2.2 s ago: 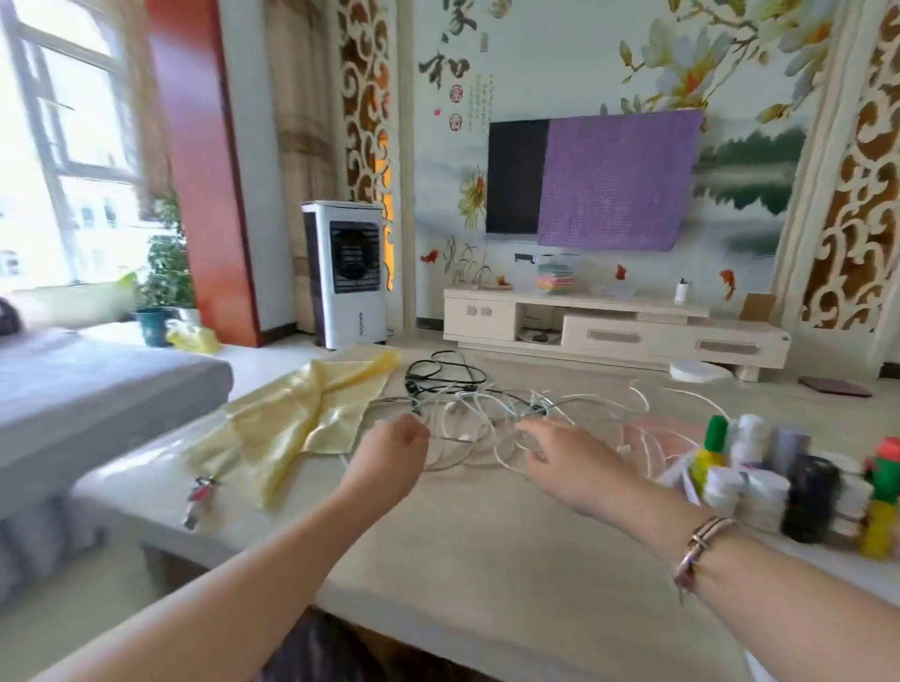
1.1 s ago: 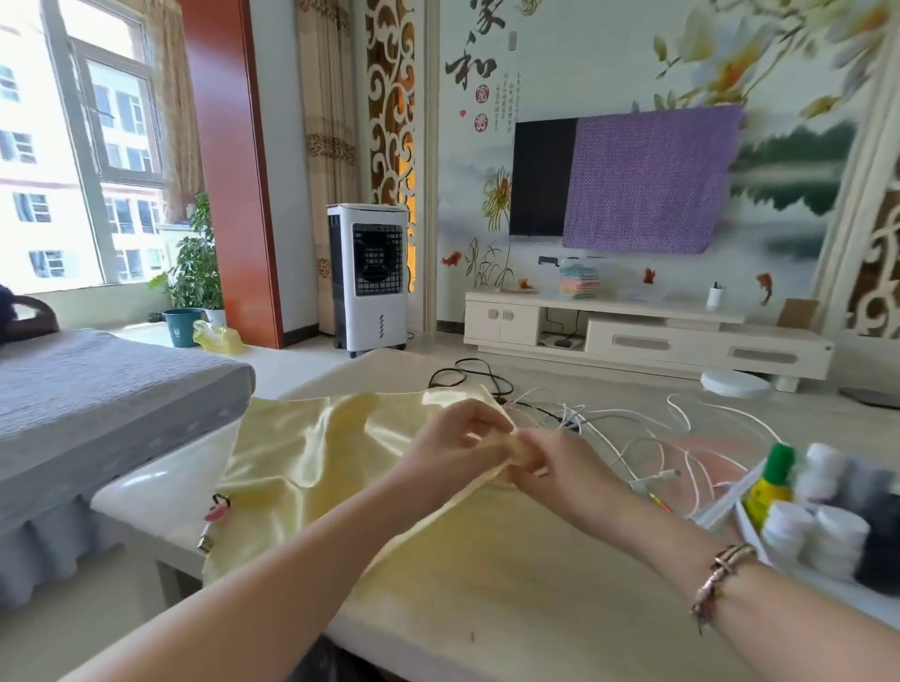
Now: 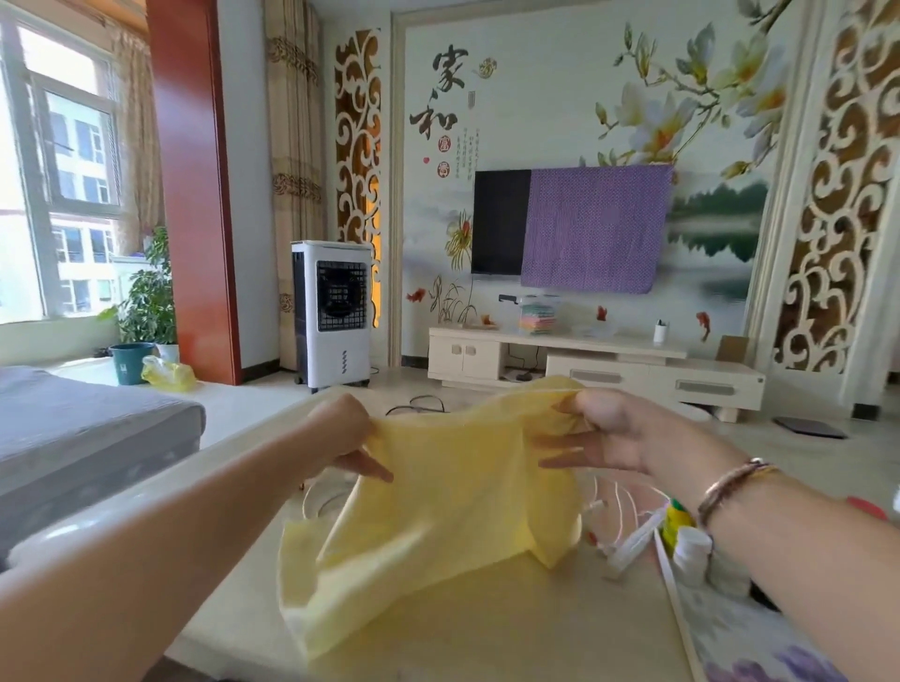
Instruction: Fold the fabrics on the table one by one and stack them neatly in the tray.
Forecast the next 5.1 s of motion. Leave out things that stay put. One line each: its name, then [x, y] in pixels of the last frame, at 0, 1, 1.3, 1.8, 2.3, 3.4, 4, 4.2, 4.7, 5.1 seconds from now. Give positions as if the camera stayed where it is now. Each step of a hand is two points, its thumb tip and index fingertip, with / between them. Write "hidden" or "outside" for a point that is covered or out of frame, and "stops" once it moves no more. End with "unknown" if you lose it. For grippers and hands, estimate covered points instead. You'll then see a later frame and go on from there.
yellow satin cloth: [443, 499] [445, 538] [426, 628] [407, 631] [374, 650] [404, 566] [411, 574] [419, 567] [419, 595] [417, 574]
left hand: [377, 434]/[379, 430] [296, 493]/[305, 517] [289, 561]/[293, 568] [288, 546]/[272, 565] [283, 551]/[277, 546] [344, 492]/[351, 474] [293, 636]/[338, 596] [278, 596]/[325, 581] [296, 542]/[288, 554] [307, 529]/[310, 524]
right hand: [555, 417]/[527, 415] [596, 524]/[574, 559] [606, 615]/[594, 618] [555, 535]/[559, 544] [492, 533]/[470, 498] [470, 528]/[462, 511] [533, 617]/[502, 595] [564, 606]/[534, 605] [540, 555]/[548, 562] [527, 532]/[528, 525]

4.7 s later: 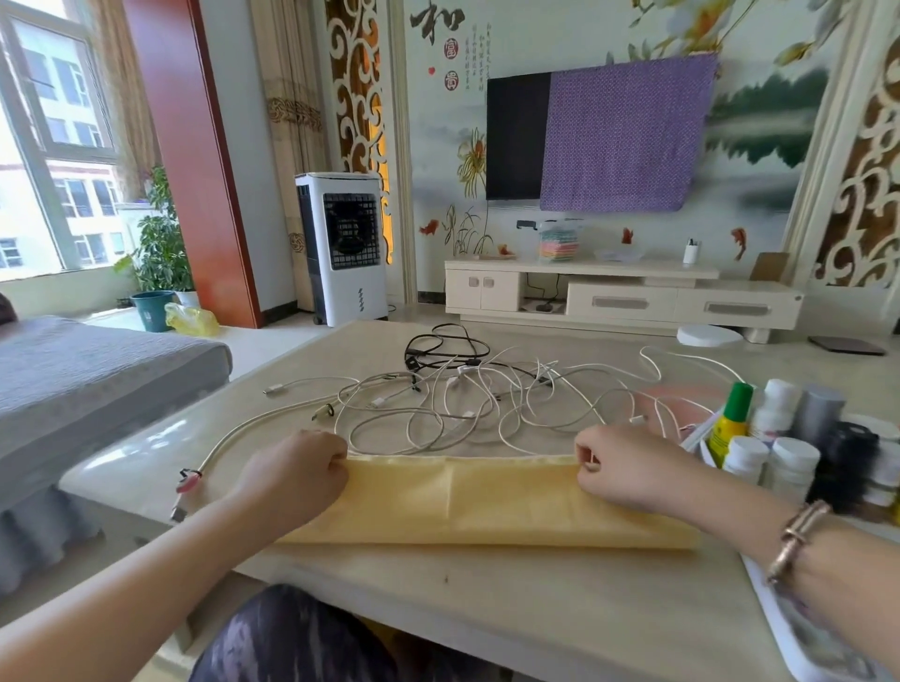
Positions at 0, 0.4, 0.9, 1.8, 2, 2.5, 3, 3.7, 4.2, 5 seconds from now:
yellow satin cloth: [461, 502] [453, 491] [426, 484] [403, 490] [370, 488] [365, 485] [433, 477] [468, 485] [490, 464] outside
left hand: [331, 458]/[324, 469] [341, 447]/[343, 442] [516, 488]/[515, 444] [349, 426]/[358, 411] [265, 435]/[253, 424] [293, 465]/[275, 470] [433, 382]/[435, 410] [477, 530]/[492, 473] [489, 515]/[505, 447] outside
right hand: [581, 464]/[591, 470] [565, 444]/[565, 437] [584, 460]/[603, 453] [467, 388]/[450, 430] [444, 445]/[446, 443] [401, 495]/[404, 453] [467, 464]/[449, 437] [501, 447]/[522, 437] [507, 428]/[519, 411] outside

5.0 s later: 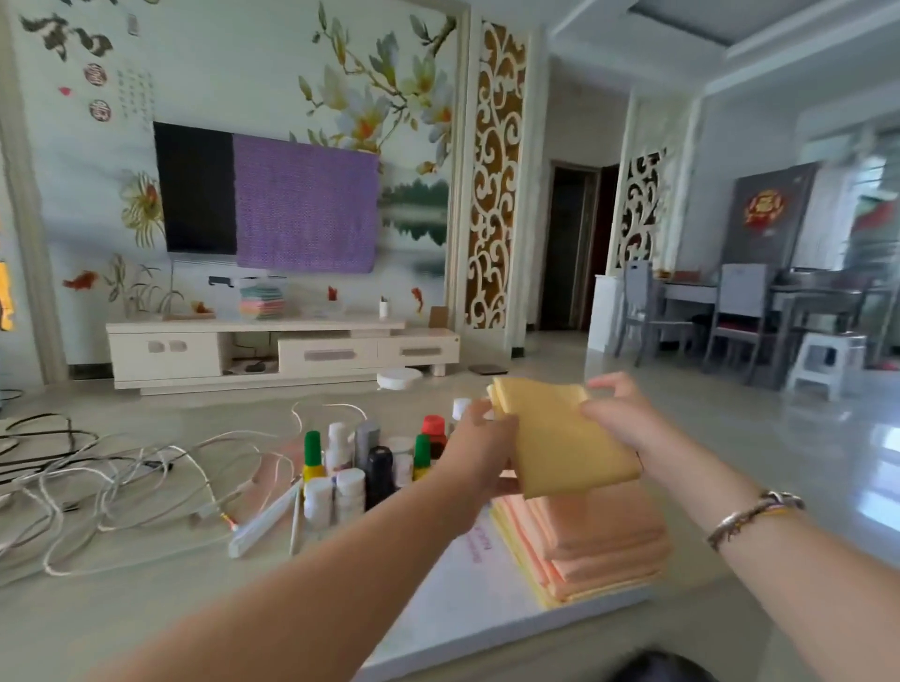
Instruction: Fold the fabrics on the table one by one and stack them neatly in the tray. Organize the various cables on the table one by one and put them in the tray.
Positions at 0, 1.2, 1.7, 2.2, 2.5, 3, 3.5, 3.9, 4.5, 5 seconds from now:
yellow satin cloth: [560, 436] [585, 447] [585, 447] [585, 447] [585, 447] [585, 447] [585, 447] [585, 447] [585, 447] hidden
white floral tray: [457, 577] [457, 577] [466, 536] [478, 512] [467, 521] stops
white light bar with USB cord: [264, 519] [264, 519] [264, 519] [264, 519] [264, 519] [320, 461] [326, 454] [330, 449] [205, 439] [215, 453]
left hand: [513, 421]/[509, 406] [375, 624]/[367, 560] [398, 638]/[405, 579] [422, 562]/[419, 505] [373, 492]/[377, 486] [318, 475]/[314, 445] [341, 457]/[346, 419] [326, 467]/[325, 445] [160, 476]/[146, 482] [127, 488]/[130, 481]
right hand: [578, 410]/[582, 386] [430, 596]/[417, 526] [419, 609]/[398, 555] [438, 528]/[424, 510] [457, 487]/[467, 461] [468, 459]/[475, 454] [468, 434]/[483, 391] [457, 431]/[457, 404] [252, 492]/[238, 444] [273, 430]/[268, 441]

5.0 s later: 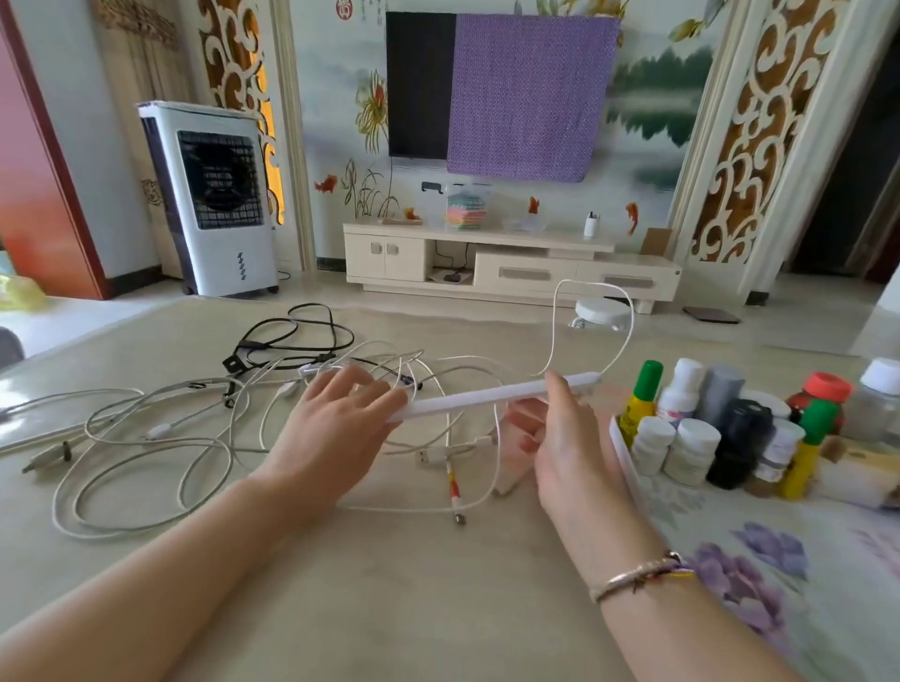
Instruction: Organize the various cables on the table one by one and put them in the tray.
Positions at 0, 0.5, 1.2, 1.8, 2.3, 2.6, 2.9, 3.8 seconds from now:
white light bar with USB cord: [485, 395] [445, 393] [281, 416] [207, 413] [235, 406] [229, 403] [210, 404] [198, 420]
left hand: [397, 416]/[397, 406] [330, 407]/[341, 388] [443, 358]/[447, 373] [417, 359]/[439, 391] [391, 318]/[388, 351] [394, 316]/[391, 354] [334, 294]/[319, 346] [425, 380]/[417, 411]
right hand: [544, 376]/[532, 385] [551, 382]/[534, 397] [427, 412]/[420, 448] [519, 367]/[541, 331] [411, 364]/[390, 366] [394, 391]/[388, 411] [461, 408]/[446, 413] [437, 393]/[445, 387]

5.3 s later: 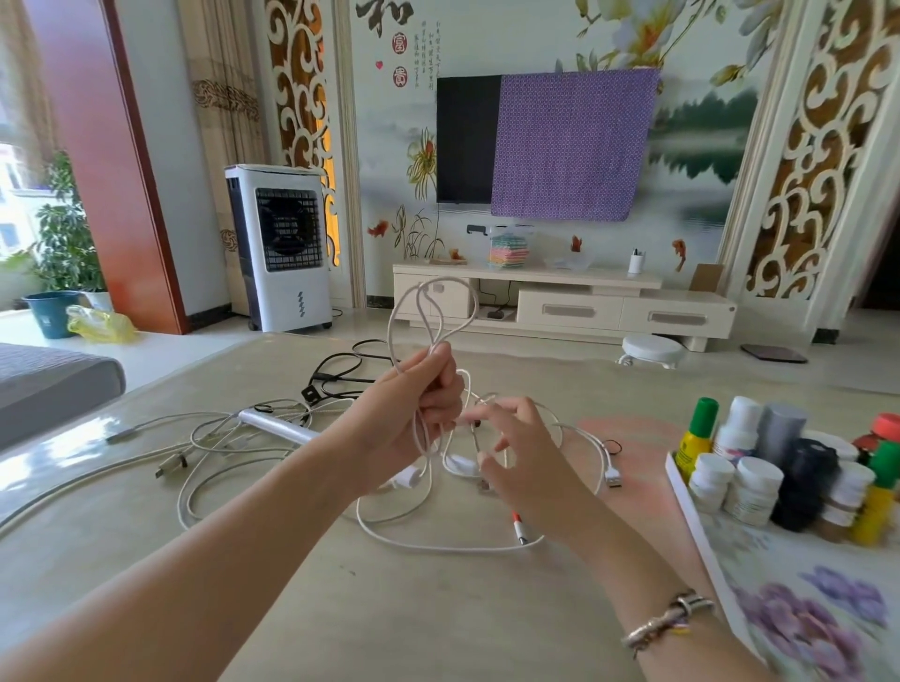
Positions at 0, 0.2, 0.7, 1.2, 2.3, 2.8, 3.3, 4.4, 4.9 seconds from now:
white light bar with USB cord: [295, 433] [293, 433] [285, 438] [276, 438] [279, 433] [305, 448] [299, 437] [258, 418] [252, 420]
left hand: [450, 345]/[445, 381] [450, 343]/[447, 379] [437, 364]/[435, 399] [475, 398]/[488, 444] [464, 391]/[470, 400] [493, 409]/[493, 415] [467, 374]/[466, 396] [382, 325]/[374, 338] [392, 332]/[379, 348]
right hand: [480, 462]/[448, 430] [466, 455]/[471, 452] [494, 427]/[490, 442] [503, 453]/[496, 430] [520, 395]/[528, 418] [531, 369]/[529, 378] [515, 418]/[499, 388] [581, 453]/[550, 455] [506, 454]/[524, 474]

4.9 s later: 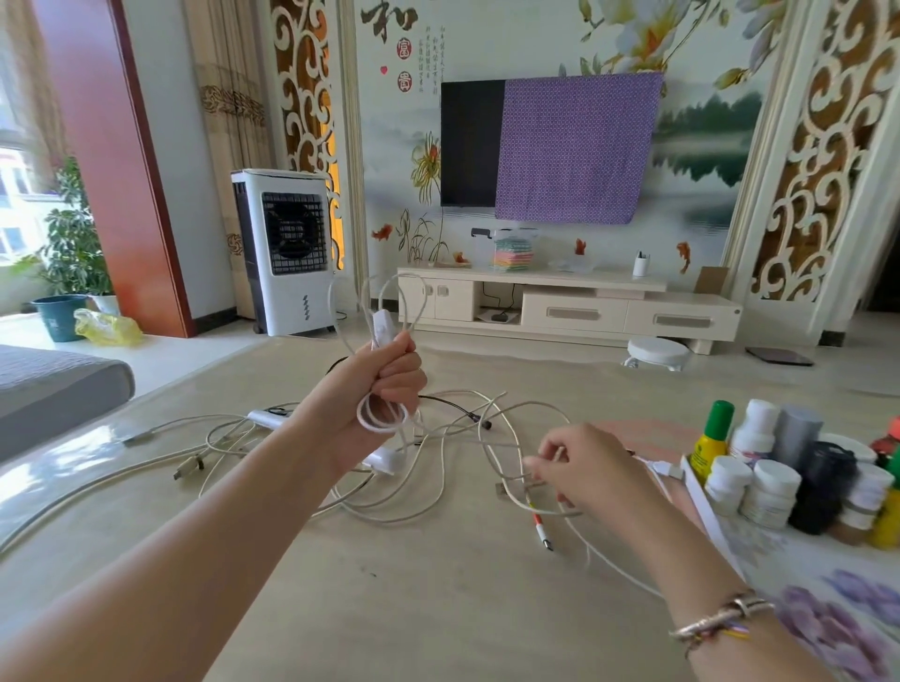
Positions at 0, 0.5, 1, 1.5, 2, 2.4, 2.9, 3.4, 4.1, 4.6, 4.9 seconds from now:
white light bar with USB cord: [274, 422] [300, 441] [310, 444] [313, 444] [297, 431] [324, 447] [318, 445] [292, 429] [313, 448] [295, 436] [295, 438]
left hand: [412, 335]/[399, 351] [480, 400]/[474, 415] [481, 417]/[481, 423] [505, 416]/[495, 442] [464, 407]/[482, 422] [531, 399]/[526, 427] [491, 386]/[485, 412] [421, 333]/[422, 358] [516, 404]/[478, 434] [473, 406]/[478, 411] [457, 402]/[472, 404]
right hand: [523, 457]/[542, 477] [521, 400]/[500, 395] [508, 405]/[500, 414] [495, 446]/[512, 470] [541, 423]/[551, 444] [548, 378]/[557, 385] [525, 401]/[533, 400] [534, 464]/[540, 475] [500, 445]/[499, 466] [531, 445]/[526, 455] [535, 421]/[526, 443]

